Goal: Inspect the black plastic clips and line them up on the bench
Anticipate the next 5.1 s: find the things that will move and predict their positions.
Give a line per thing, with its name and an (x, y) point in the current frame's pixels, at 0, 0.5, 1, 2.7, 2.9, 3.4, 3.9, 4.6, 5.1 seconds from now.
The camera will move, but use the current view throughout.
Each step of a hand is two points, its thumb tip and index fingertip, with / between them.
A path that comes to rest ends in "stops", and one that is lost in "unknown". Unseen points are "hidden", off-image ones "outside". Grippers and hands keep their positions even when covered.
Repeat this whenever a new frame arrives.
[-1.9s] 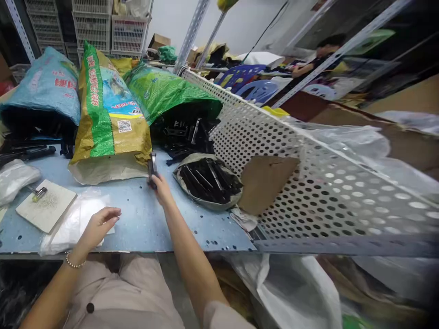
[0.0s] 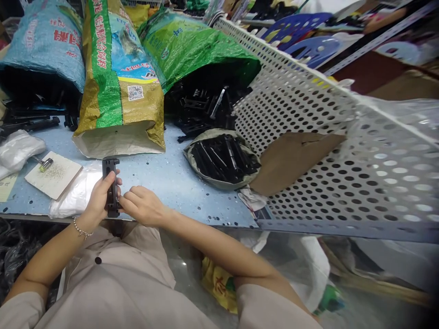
pair of black plastic clips: (110, 187) (130, 192) (156, 181) stops
pair of black plastic clips: hidden hidden (177, 131) (143, 191) stops
pair of black plastic clips: hidden hidden hidden (173, 114) (162, 140) (132, 183) (118, 181) (116, 173) (111, 183)
left hand: (115, 171)/(119, 171) (130, 182)/(127, 174) (136, 172)/(139, 167) (124, 180)/(120, 171) (138, 173)/(128, 160) (128, 177)/(130, 175) (115, 176)/(115, 183) (110, 174)/(109, 174) (109, 178)/(103, 168)
right hand: (118, 211)/(121, 207) (163, 136)/(161, 142) (188, 139)/(184, 136) (167, 131)/(164, 134) (157, 164)/(155, 159) (131, 168)/(133, 171) (128, 186)/(132, 191) (127, 198)/(119, 199) (118, 204)/(125, 207)

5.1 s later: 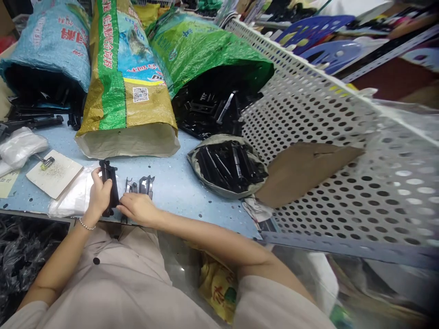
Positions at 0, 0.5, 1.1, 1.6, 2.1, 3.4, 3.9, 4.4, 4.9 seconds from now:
pair of black plastic clips: (109, 187) (128, 185) (130, 189) stops
pair of black plastic clips: hidden hidden (227, 105) (125, 183) (112, 204) (111, 195) (108, 194) (109, 187) (128, 190)
left hand: (109, 180)/(104, 170) (117, 186)/(119, 178) (122, 190)/(123, 183) (120, 169)/(132, 167) (110, 178)/(124, 192) (107, 171)/(116, 179) (103, 170)/(114, 180) (105, 170)/(110, 173) (117, 187)/(114, 173)

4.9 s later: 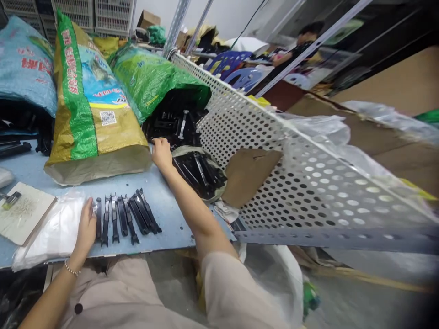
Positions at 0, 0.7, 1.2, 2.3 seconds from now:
pair of black plastic clips: hidden hidden (128, 188) (88, 227)
left hand: (95, 214)/(91, 199) (97, 213)/(94, 205) (101, 207)/(106, 192) (93, 217)/(91, 212)
right hand: (155, 148)/(153, 141) (171, 137)/(174, 131) (136, 191)/(131, 180) (103, 244)/(103, 246)

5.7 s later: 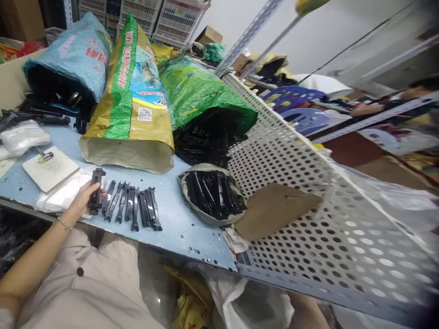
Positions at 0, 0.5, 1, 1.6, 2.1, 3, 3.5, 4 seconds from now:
pair of black plastic clips: (96, 191) (101, 201) (129, 194) (107, 185) (110, 189) (104, 217) (58, 221) hidden
small clear plastic bag: hidden hidden hidden hidden hidden (86, 192) (65, 212) hidden
left hand: (100, 184)/(101, 183) (106, 191)/(111, 191) (96, 190)/(96, 188) (87, 189)/(87, 190) (81, 189)/(84, 189) (83, 200)/(95, 188) (50, 241)/(61, 229) (15, 215)/(15, 212)

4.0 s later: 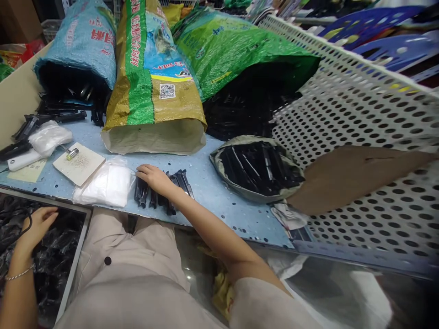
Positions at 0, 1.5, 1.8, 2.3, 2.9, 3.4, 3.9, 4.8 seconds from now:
pair of black plastic clips: (156, 196) (156, 196) (156, 196) (157, 186) (149, 181) (136, 177) (122, 195) hidden
pair of black plastic clips: (141, 191) (141, 191) (127, 196) hidden hidden hidden hidden hidden
small clear plastic bag: hidden (115, 179) (123, 188) hidden hidden hidden hidden hidden
left hand: (56, 212)/(56, 209) (110, 188)/(117, 173) (124, 213)/(141, 196) (63, 215)/(62, 204) (116, 184)/(112, 184) (104, 185)/(106, 184) (112, 207)/(124, 188) (54, 235)/(55, 224)
right hand: (142, 178)/(135, 176) (143, 203)/(138, 205) (128, 204)/(126, 207) (160, 192)/(166, 190) (148, 189)/(142, 186) (136, 184)/(136, 184) (122, 201)/(119, 202) (142, 197)/(138, 191)

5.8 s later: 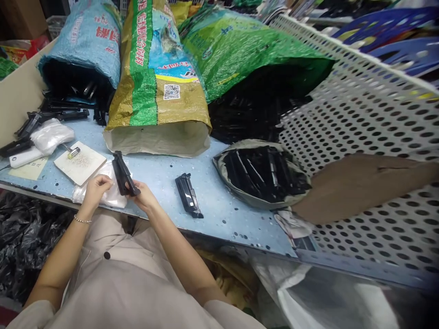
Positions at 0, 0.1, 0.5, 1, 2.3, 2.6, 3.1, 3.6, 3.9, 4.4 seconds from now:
pair of black plastic clips: (189, 196) (189, 196) (189, 196) (189, 196) (128, 181) (135, 180) (126, 201) (58, 226) hidden hidden
pair of black plastic clips: (124, 175) (131, 175) (129, 196) (107, 208) hidden hidden hidden hidden hidden hidden
small clear plastic bag: (110, 184) (110, 183) (115, 177) (98, 197) hidden hidden hidden hidden hidden hidden
small clear plastic bag: hidden hidden hidden hidden (111, 181) (113, 181) (117, 182) (68, 215) hidden hidden
left hand: (113, 182)/(110, 185) (107, 183)/(107, 183) (104, 183)/(115, 168) (101, 236)/(112, 220) (119, 184)/(118, 186) (109, 183)/(107, 184) (109, 193)/(120, 178) (82, 234)/(89, 220) (66, 249)/(64, 247) (108, 189)/(111, 178)
right hand: (124, 185)/(125, 187) (128, 184)/(131, 187) (135, 202)/(128, 205) (116, 218)/(110, 211) (127, 186)/(127, 188) (135, 184)/(134, 186) (128, 204)/(126, 204) (116, 222)/(112, 215) (117, 212)/(117, 209) (152, 182)/(152, 177)

